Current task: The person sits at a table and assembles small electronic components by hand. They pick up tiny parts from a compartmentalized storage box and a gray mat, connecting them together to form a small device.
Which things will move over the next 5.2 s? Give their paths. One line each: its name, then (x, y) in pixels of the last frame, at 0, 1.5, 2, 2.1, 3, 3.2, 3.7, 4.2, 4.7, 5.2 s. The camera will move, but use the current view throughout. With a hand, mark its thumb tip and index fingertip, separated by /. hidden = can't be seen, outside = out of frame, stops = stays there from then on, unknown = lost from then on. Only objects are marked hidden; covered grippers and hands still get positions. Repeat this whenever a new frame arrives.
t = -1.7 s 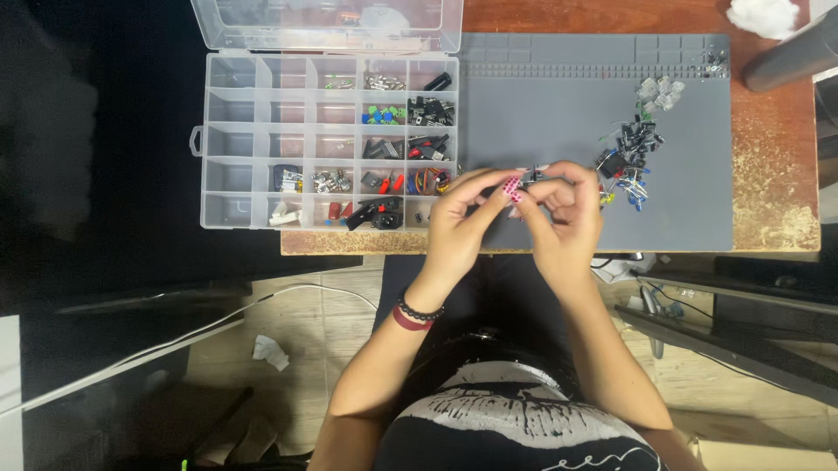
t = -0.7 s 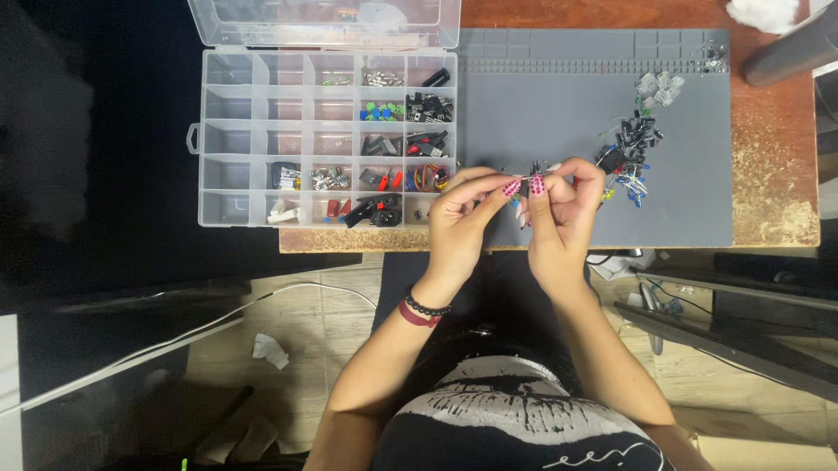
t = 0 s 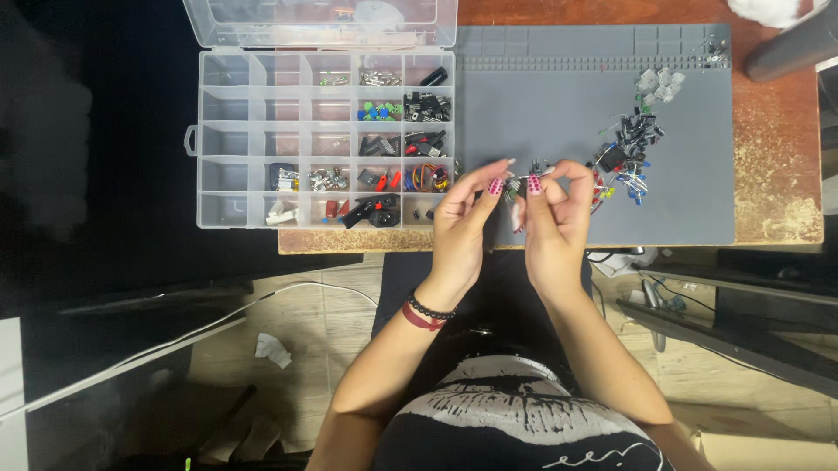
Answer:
small black component with wire legs: (534, 175) (520, 184) (529, 181) (518, 184) (516, 187) (510, 184) (515, 190) (516, 193) stops
left hand: (500, 183)/(502, 161) (506, 190)/(515, 184) (499, 187)/(518, 172) (505, 193)/(520, 180) (506, 196)/(505, 187) (504, 194)/(501, 189) (507, 198)/(508, 190) (506, 194)/(510, 191) (508, 194)/(515, 191) (504, 191)/(506, 178)
right hand: (535, 186)/(551, 172) (533, 193)/(510, 207) (536, 191)/(510, 200) (531, 194)/(506, 192) (522, 184)/(508, 214) (526, 211)/(498, 198) (525, 203)/(508, 226) (525, 206)/(507, 232) (529, 201)/(509, 230) (532, 199)/(511, 227)

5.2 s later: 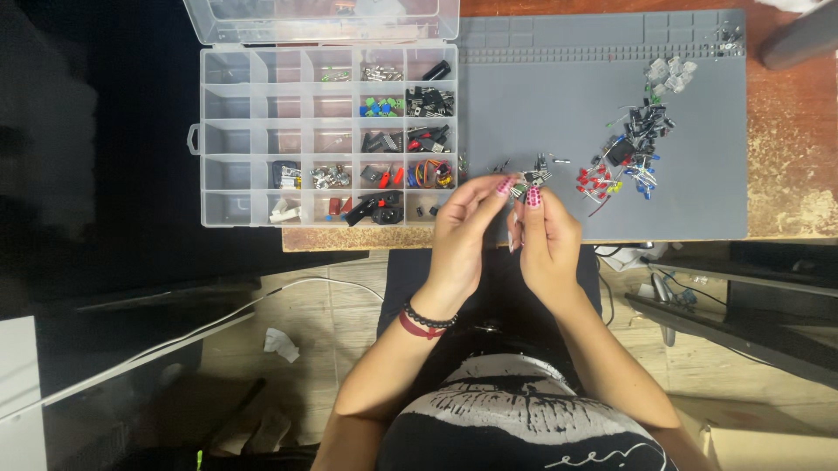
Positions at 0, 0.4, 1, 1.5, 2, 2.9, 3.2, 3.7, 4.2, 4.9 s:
small black component with wire legs: (525, 186) (523, 186) (538, 178) (524, 182) (509, 169) (528, 184) (528, 178) (530, 178) (526, 177) (523, 178)
left hand: (507, 188)/(509, 175) (517, 195)/(511, 188) (506, 180)/(506, 152) (519, 191)/(528, 170) (496, 180)/(504, 158) (517, 196)/(515, 216) (515, 188)/(514, 217) (513, 187)/(514, 214) (516, 180)/(521, 182) (514, 180)/(515, 214)
right hand: (536, 196)/(514, 224) (534, 193)/(513, 224) (540, 189)/(530, 178) (524, 192)/(509, 204) (521, 204)/(511, 226) (540, 187)/(524, 207) (539, 185)/(524, 203) (555, 171)/(524, 204) (533, 186)/(526, 213) (532, 183)/(520, 209)

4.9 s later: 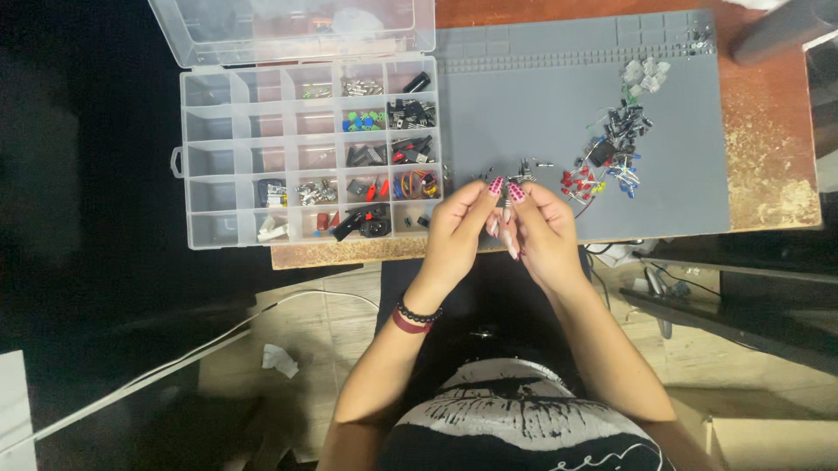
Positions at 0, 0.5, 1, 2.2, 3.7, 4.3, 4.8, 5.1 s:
small black component with wire legs: (505, 184) (510, 182) (511, 185) (405, 119) hidden hidden hidden hidden
tiny component with thin metal leads: hidden hidden hidden (450, 171) (445, 168) (464, 151) (525, 143) (499, 159)
left hand: (496, 187)/(500, 221) (499, 190)/(490, 191) (505, 196)/(506, 187) (398, 124)/(402, 123) (426, 210)/(422, 186) (462, 209)/(465, 191) (483, 162)/(488, 132) (495, 171)/(499, 161)
right hand: (514, 189)/(504, 215) (523, 186)/(502, 210) (518, 191)/(503, 199) (527, 202)/(526, 201) (449, 174)/(445, 153) (467, 156)/(470, 143) (527, 146)/(529, 154) (508, 164)/(503, 176)

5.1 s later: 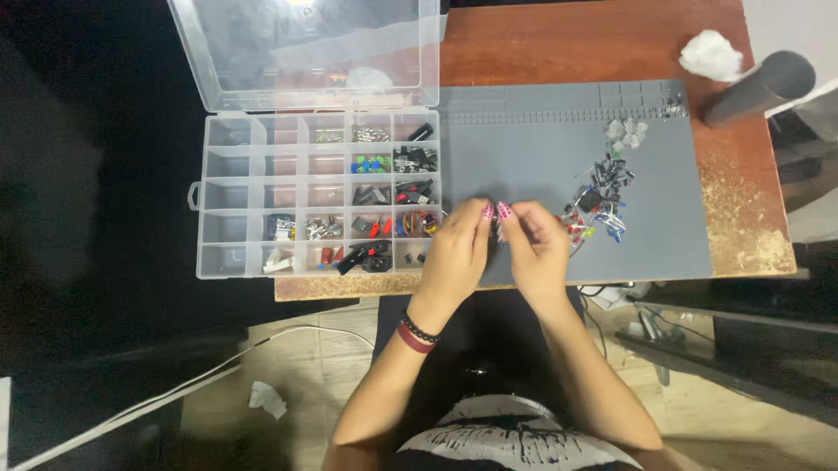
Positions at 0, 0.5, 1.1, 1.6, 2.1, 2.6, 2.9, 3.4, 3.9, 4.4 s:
tiny component with thin metal leads: (495, 205) (503, 210) (492, 211) (487, 210) (486, 215) (489, 212) (485, 212) (488, 204) (464, 191) (440, 184)
left hand: (491, 216)/(495, 207) (499, 222)/(503, 228) (484, 213)/(491, 228) (479, 217)/(492, 209) (479, 222)/(481, 225) (482, 218)/(480, 230) (479, 217)/(479, 229) (488, 211)/(485, 223) (462, 198)/(475, 220) (438, 195)/(460, 210)
right hand: (503, 210)/(499, 220) (509, 210)/(502, 239) (501, 219)/(487, 229) (510, 216)/(500, 234) (497, 219)/(484, 243) (500, 214)/(486, 243) (492, 219)/(484, 243) (495, 214)/(495, 210) (507, 199)/(510, 194) (493, 228)/(501, 218)

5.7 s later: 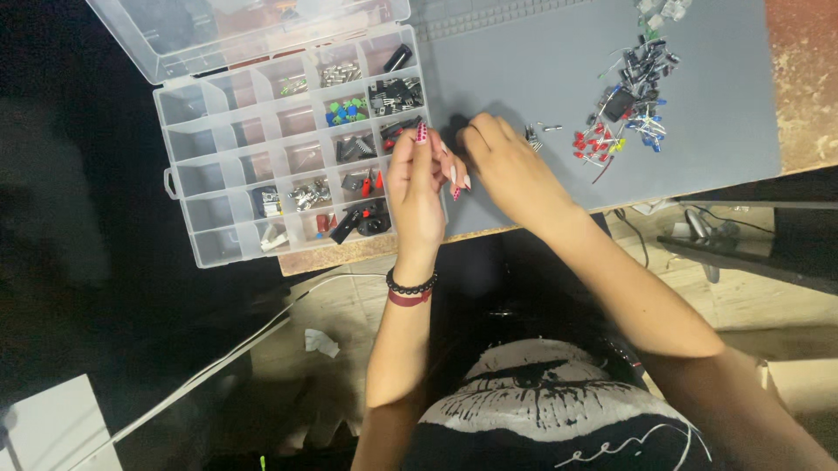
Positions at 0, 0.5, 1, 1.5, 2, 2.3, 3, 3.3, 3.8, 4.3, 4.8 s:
tiny component with thin metal leads: (422, 124) (420, 124) (424, 125) (426, 120) (425, 109) (428, 112) (491, 120) (496, 107) (499, 129) (499, 115) (524, 118)
tiny component with thin metal leads: hidden hidden hidden hidden hidden (494, 105) (497, 115) (528, 109) (502, 122) (527, 89) (530, 115)
left hand: (419, 134)/(444, 149) (418, 135)/(443, 148) (421, 134)/(446, 147) (424, 130)/(447, 146) (423, 119)/(447, 137) (426, 120)/(435, 121) (495, 131)/(490, 112) (485, 116)/(489, 99) (509, 140)/(495, 99) (495, 127)/(513, 126) (513, 128)/(530, 144)
right hand: (483, 171)/(473, 142) (480, 148)/(478, 142) (476, 172)/(478, 141) (474, 159)/(476, 153) (487, 152)/(483, 143) (503, 120)/(500, 115) (498, 132)/(498, 126) (532, 117)/(515, 122) (507, 132)/(510, 117) (536, 102)/(535, 92) (534, 119)/(535, 119)

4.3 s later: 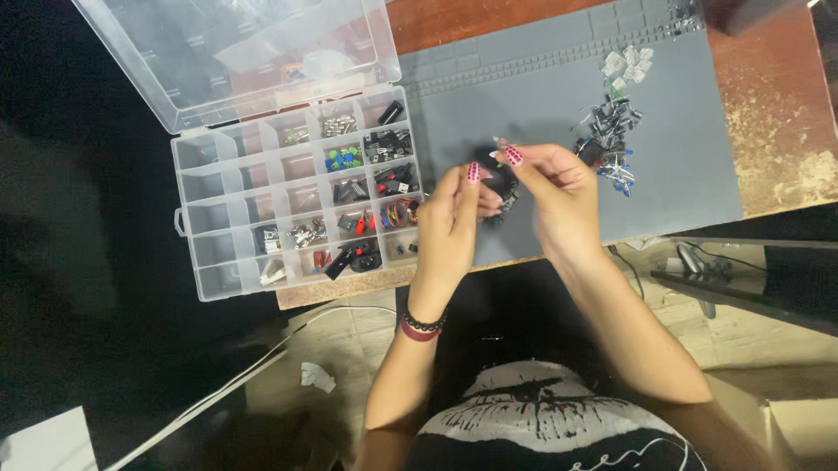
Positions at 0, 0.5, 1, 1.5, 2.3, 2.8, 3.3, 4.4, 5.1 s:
tiny component with thin metal leads: (475, 166) (496, 170) (501, 177) (496, 182) (519, 193) (481, 187) (512, 184) (485, 181) (496, 182)
tiny component with thin metal leads: (500, 144) (501, 168) (505, 174) (510, 180) (521, 189) (486, 191) (517, 182) (487, 178) (497, 177)
left hand: (472, 177)/(489, 176) (487, 178)/(503, 192) (497, 188)/(499, 207) (488, 188)/(495, 220) (513, 205)/(518, 191) (475, 190)/(481, 184) (499, 198)/(503, 173) (490, 199)/(467, 173) (496, 195)/(506, 186)
right hand: (508, 155)/(507, 147) (503, 172)/(505, 172) (508, 179)/(502, 206) (516, 185)/(508, 212) (509, 184)/(520, 202) (489, 199)/(487, 217) (503, 187)/(507, 154) (484, 187)/(490, 178) (496, 179)/(493, 178)

